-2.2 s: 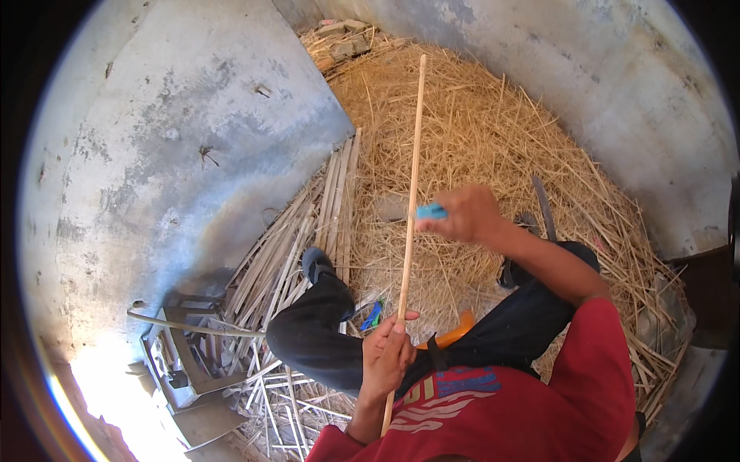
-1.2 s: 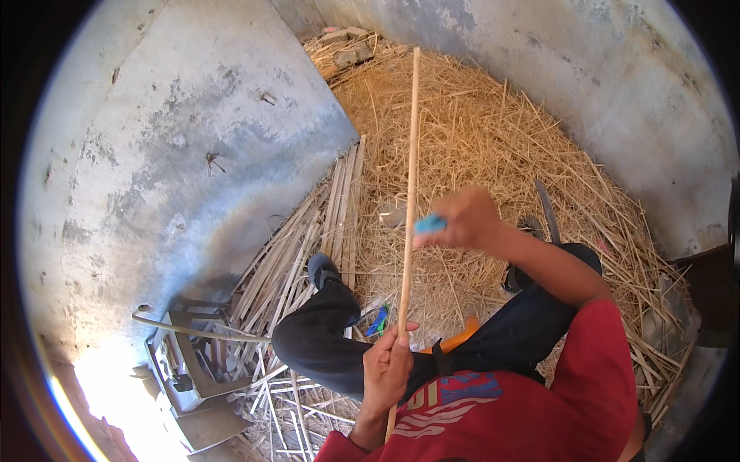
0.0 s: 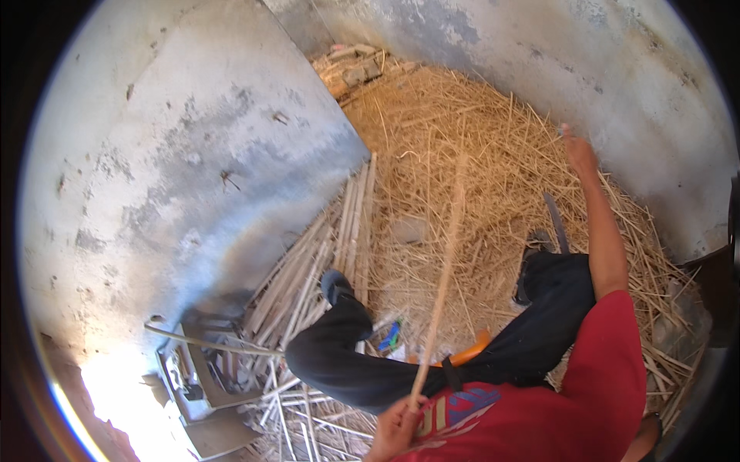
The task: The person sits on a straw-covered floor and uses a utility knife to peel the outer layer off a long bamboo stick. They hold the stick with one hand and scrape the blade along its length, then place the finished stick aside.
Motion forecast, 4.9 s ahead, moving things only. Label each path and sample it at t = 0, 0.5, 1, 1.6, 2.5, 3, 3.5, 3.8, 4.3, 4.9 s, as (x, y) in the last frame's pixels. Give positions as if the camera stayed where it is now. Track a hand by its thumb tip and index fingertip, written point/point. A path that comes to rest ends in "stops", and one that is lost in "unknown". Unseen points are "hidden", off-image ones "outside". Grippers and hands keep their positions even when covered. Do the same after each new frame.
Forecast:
long bamboo stick: (443, 295) (417, 263) (423, 267) (420, 257) (416, 260) (409, 256) (424, 264) (416, 260) (448, 267) (420, 255)
blue utility knife: (568, 133) (438, 261) (440, 238) (439, 246) (437, 254) (429, 274) (442, 207) (433, 237) (471, 162) (442, 266)
left hand: (417, 400)/(425, 391) (415, 348)/(420, 332) (422, 350)/(424, 333) (422, 353)/(421, 335) (416, 353)/(421, 337) (412, 352)/(413, 336) (418, 358)/(419, 341) (417, 355)/(419, 339) (433, 373)/(435, 358) (409, 321)/(428, 316)
right hand: (551, 119)/(558, 137) (428, 290)/(456, 262) (427, 259)/(455, 238) (429, 256)/(452, 235) (427, 279)/(457, 252) (420, 283)/(448, 250) (424, 240)/(458, 226) (423, 259)/(450, 237) (461, 166)/(484, 170) (435, 273)/(460, 250)

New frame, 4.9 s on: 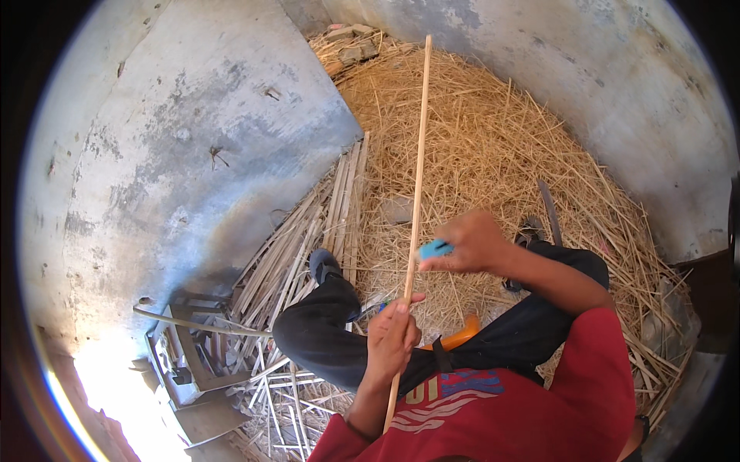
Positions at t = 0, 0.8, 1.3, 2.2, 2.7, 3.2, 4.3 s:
long bamboo stick: (414, 237) (415, 233) (446, 231) (416, 240) (457, 251) (416, 259) (421, 219)
blue utility knife: (436, 249) (433, 256) (476, 148) (436, 226) (499, 123) (562, 118) (442, 211)
left hand: (400, 305)/(420, 300) (405, 307)/(422, 303) (420, 323)/(434, 317) (404, 337)/(420, 330) (421, 371)/(433, 365) (395, 377)/(405, 368) (414, 303)/(425, 292)
right hand: (428, 256)/(454, 234) (419, 272)/(450, 247) (445, 183)/(474, 177) (424, 235)/(454, 218) (481, 130)/(503, 140) (550, 116)/(557, 138) (425, 240)/(457, 219)

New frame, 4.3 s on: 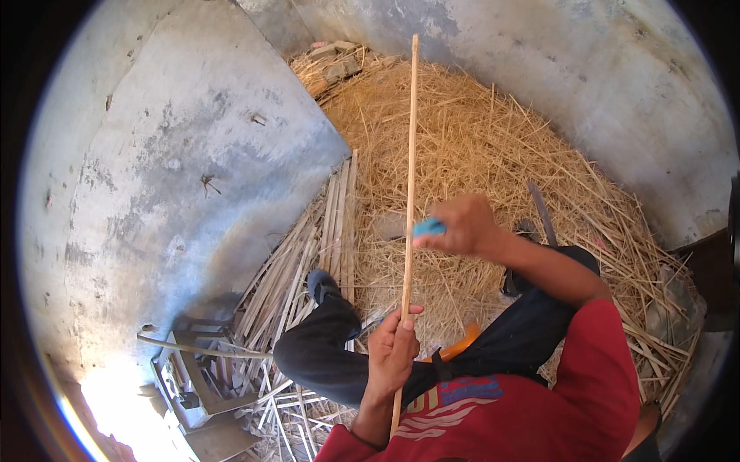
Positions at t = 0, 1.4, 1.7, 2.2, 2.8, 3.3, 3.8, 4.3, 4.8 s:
long bamboo stick: (409, 237) (407, 236) (439, 249) (404, 278) (389, 247) (394, 246) (404, 244) (494, 274) (284, 227)
blue utility knife: (430, 228) (426, 245) (469, 142) (540, 121) (416, 242) (415, 257) (423, 227) (430, 214) (436, 201)
left hand: (408, 320)/(419, 308) (407, 345)/(415, 335) (420, 378)/(426, 368) (395, 394)/(400, 381) (395, 341)/(385, 314) (399, 350)/(389, 324) (409, 363)/(400, 338) (416, 414)/(413, 393) (304, 255)/(302, 231)
right hand: (414, 258)/(447, 234) (412, 267)/(446, 239) (456, 157)/(478, 156) (524, 113)/(536, 137) (405, 271)/(434, 245) (404, 282)/(433, 248) (413, 234)/(445, 216) (520, 102)/(529, 128) (420, 211)/(448, 208)

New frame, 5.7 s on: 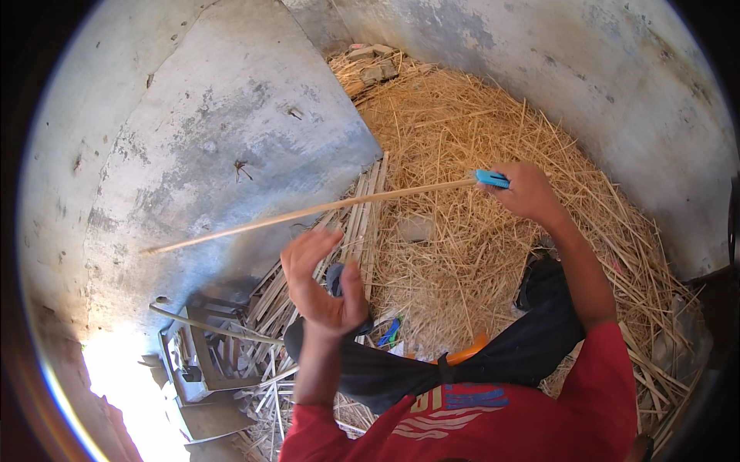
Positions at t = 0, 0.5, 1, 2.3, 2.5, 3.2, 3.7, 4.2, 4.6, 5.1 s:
long bamboo stick: (318, 209) (424, 194) (439, 245) (430, 254) (431, 263) (442, 266) (396, 289) (413, 254) (417, 253) (428, 259)
blue utility knife: (493, 179) (479, 193) (468, 194) (452, 216) (494, 161) (488, 146) (467, 196) (438, 256) (433, 262) (468, 205)
left hand: (346, 255)/(321, 234) (394, 267)/(402, 271) (431, 285)/(444, 274) (424, 322)/(422, 298) (422, 336)/(425, 313) (418, 359)/(418, 337) (386, 380)/(393, 365) (407, 296)/(419, 289) (415, 302)/(423, 292) (418, 321)/(430, 315)
right hand: (482, 188)/(496, 187) (458, 200)/(470, 175) (439, 213)/(447, 213) (452, 213)/(483, 205) (484, 158)/(511, 173) (472, 161)/(499, 162) (560, 116)/(576, 144) (423, 272)/(456, 255) (421, 272)/(457, 251) (453, 216)/(482, 213)

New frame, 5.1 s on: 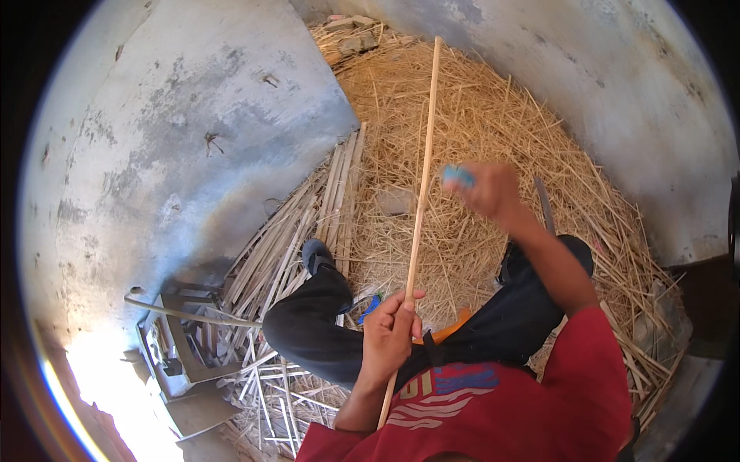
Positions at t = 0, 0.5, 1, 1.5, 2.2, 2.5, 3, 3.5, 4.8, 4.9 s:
long bamboo stick: (417, 234) (411, 230) (435, 242) (414, 230) (421, 229) (413, 229) (447, 234) (422, 228) (443, 238) (430, 238)
blue utility knife: (459, 177) (426, 256) (485, 145) (429, 259) (456, 197) (435, 233) (500, 130) (440, 233) (478, 142) (477, 155)
left hand: (410, 302)/(422, 295) (402, 287)/(418, 281) (414, 312)/(432, 310) (396, 291)/(414, 294) (409, 305)/(424, 305) (409, 300)/(419, 293) (427, 320)/(435, 313) (416, 302)/(418, 286) (418, 309)/(418, 291) (417, 315)/(417, 296)
right hand: (444, 187)/(473, 186) (412, 271)/(448, 242) (465, 154)/(489, 161) (417, 271)/(453, 239) (440, 212)/(468, 197) (417, 267)/(454, 237) (465, 153)/(492, 160) (421, 271)/(458, 241) (449, 165)/(480, 171) (451, 174)/(479, 176)

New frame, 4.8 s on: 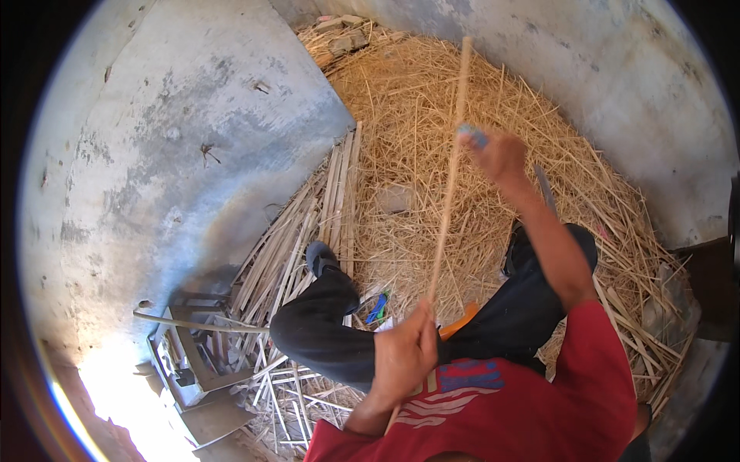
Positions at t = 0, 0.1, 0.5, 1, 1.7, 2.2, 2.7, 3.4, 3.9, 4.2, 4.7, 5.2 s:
long bamboo stick: (443, 237) (430, 238) (414, 229) (420, 236) (403, 237) (409, 235) (418, 235) (429, 231) (422, 220) (419, 233) (417, 244) (439, 253)
blue utility knife: (473, 136) (473, 150) (434, 233) (444, 205) (429, 229) (427, 254) (442, 172) (455, 164) (442, 232) (437, 230) (438, 202) (469, 132)
left hand: (421, 310)/(420, 291) (420, 315)/(420, 297) (413, 301)/(418, 283) (416, 306)/(421, 287) (407, 311)/(402, 284) (409, 308)/(402, 282) (419, 319)/(415, 296) (427, 287)/(435, 274) (425, 270)/(416, 246) (423, 288)/(416, 263) (416, 303)/(410, 280) (429, 334)/(423, 311)
right hand: (445, 162)/(477, 166) (447, 172)/(476, 171) (417, 265)/(452, 236) (421, 242)/(455, 219) (410, 270)/(445, 239) (412, 276)/(447, 245) (437, 189)/(470, 182) (431, 168)/(442, 185) (428, 250)/(466, 224) (426, 235)/(463, 216) (418, 236)/(451, 212) (456, 138)/(486, 142)

